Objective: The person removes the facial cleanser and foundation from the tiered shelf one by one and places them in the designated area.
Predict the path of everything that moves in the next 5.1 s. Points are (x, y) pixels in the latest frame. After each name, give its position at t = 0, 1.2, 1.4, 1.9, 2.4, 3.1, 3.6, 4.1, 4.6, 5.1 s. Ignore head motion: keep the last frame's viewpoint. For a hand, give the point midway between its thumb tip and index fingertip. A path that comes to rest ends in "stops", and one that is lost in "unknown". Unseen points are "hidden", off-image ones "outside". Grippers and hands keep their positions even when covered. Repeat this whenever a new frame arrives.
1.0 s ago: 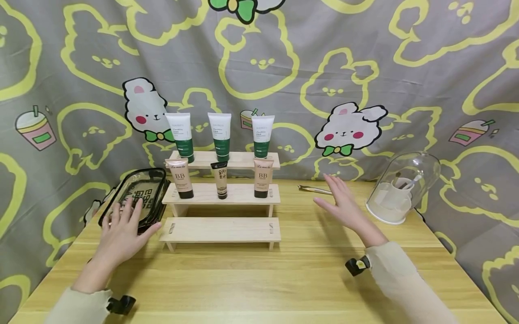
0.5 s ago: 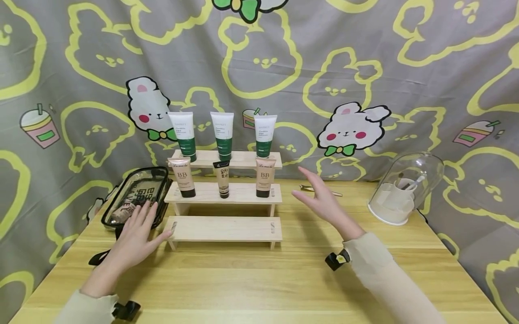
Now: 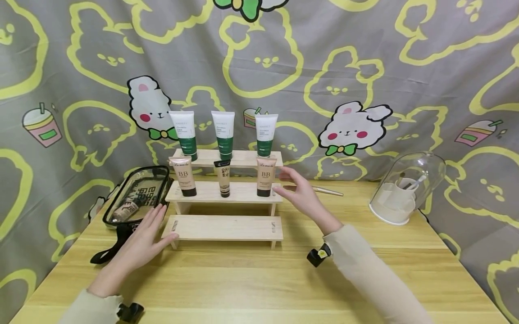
beige BB cream tube: (265, 176) (268, 178) (277, 179) (303, 188) (298, 206) (293, 213) stops
right hand: (276, 178) (272, 182) (281, 183) (306, 193) (301, 209) (297, 213) (299, 214) (303, 208) (300, 180) (256, 172)

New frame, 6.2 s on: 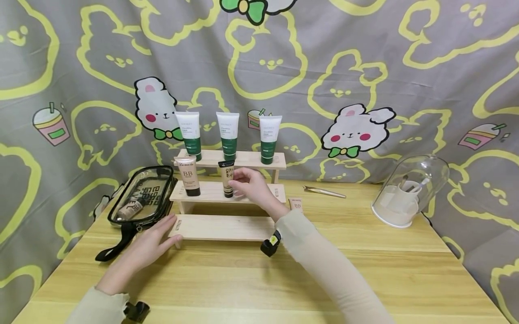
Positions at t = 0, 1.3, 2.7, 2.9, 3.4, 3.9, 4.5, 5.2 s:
slim beige and black tube: (227, 179) (258, 178) (326, 214) stops
right hand: (228, 180) (260, 179) (328, 214) (327, 214) (326, 214) (328, 214) (331, 203) (267, 174)

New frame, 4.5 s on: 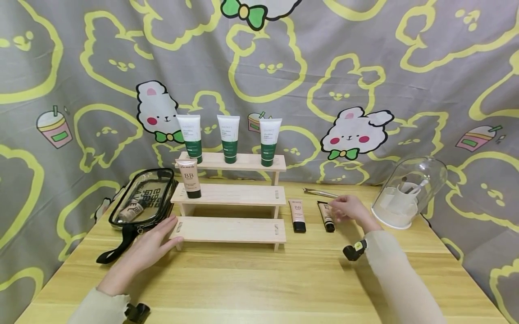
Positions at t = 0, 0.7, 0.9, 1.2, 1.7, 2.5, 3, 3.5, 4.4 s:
beige BB cream tube: (190, 178) (190, 178) (190, 178) (190, 178) (189, 179) (190, 180) (203, 183) (237, 188) (336, 199)
right hand: (330, 204) (267, 176) (244, 180) (218, 186) (194, 183) (190, 180) (204, 184) (239, 191) (338, 202)

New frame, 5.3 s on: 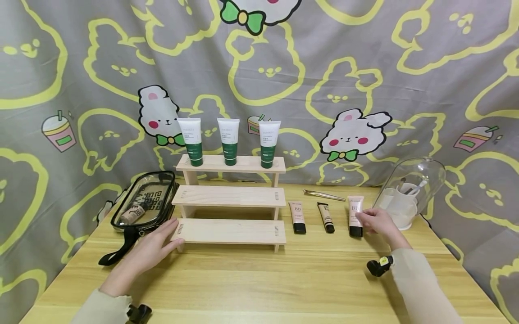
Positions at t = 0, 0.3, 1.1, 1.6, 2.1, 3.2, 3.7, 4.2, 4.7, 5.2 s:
white and green cleanser tube: (268, 144) (268, 144) (268, 144) (268, 144) (268, 144) (269, 144) (268, 145) (276, 147) (303, 173) (309, 219)
right hand: (360, 218) (357, 219) (361, 220) (362, 210) (328, 158) (275, 132) (274, 133) (282, 137) (310, 162) (316, 209)

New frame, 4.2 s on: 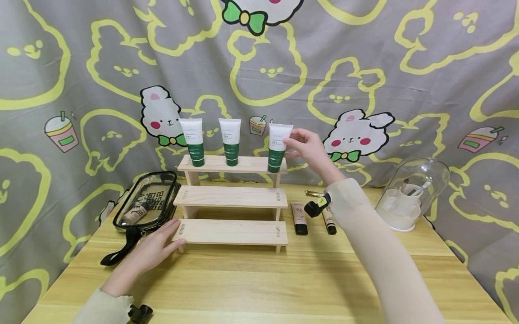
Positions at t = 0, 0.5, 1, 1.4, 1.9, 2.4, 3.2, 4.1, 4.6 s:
white and green cleanser tube: (278, 148) (305, 173) (311, 220) (308, 253) (307, 268) stops
right hand: (284, 137) (312, 163) (318, 210) (316, 241) (312, 257) (314, 259) (315, 261) (317, 222) (290, 174)

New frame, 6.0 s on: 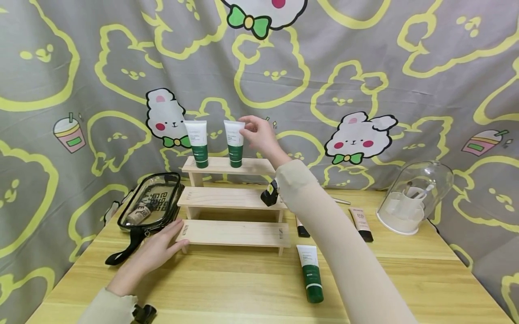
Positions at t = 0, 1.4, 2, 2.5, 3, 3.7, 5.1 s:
white and green cleanser tube: (235, 144) (262, 158) (307, 204) (335, 238) (345, 270) (346, 275) (347, 275)
right hand: (238, 125) (275, 139) (320, 185) (346, 216) (351, 246) (349, 252) (351, 238)

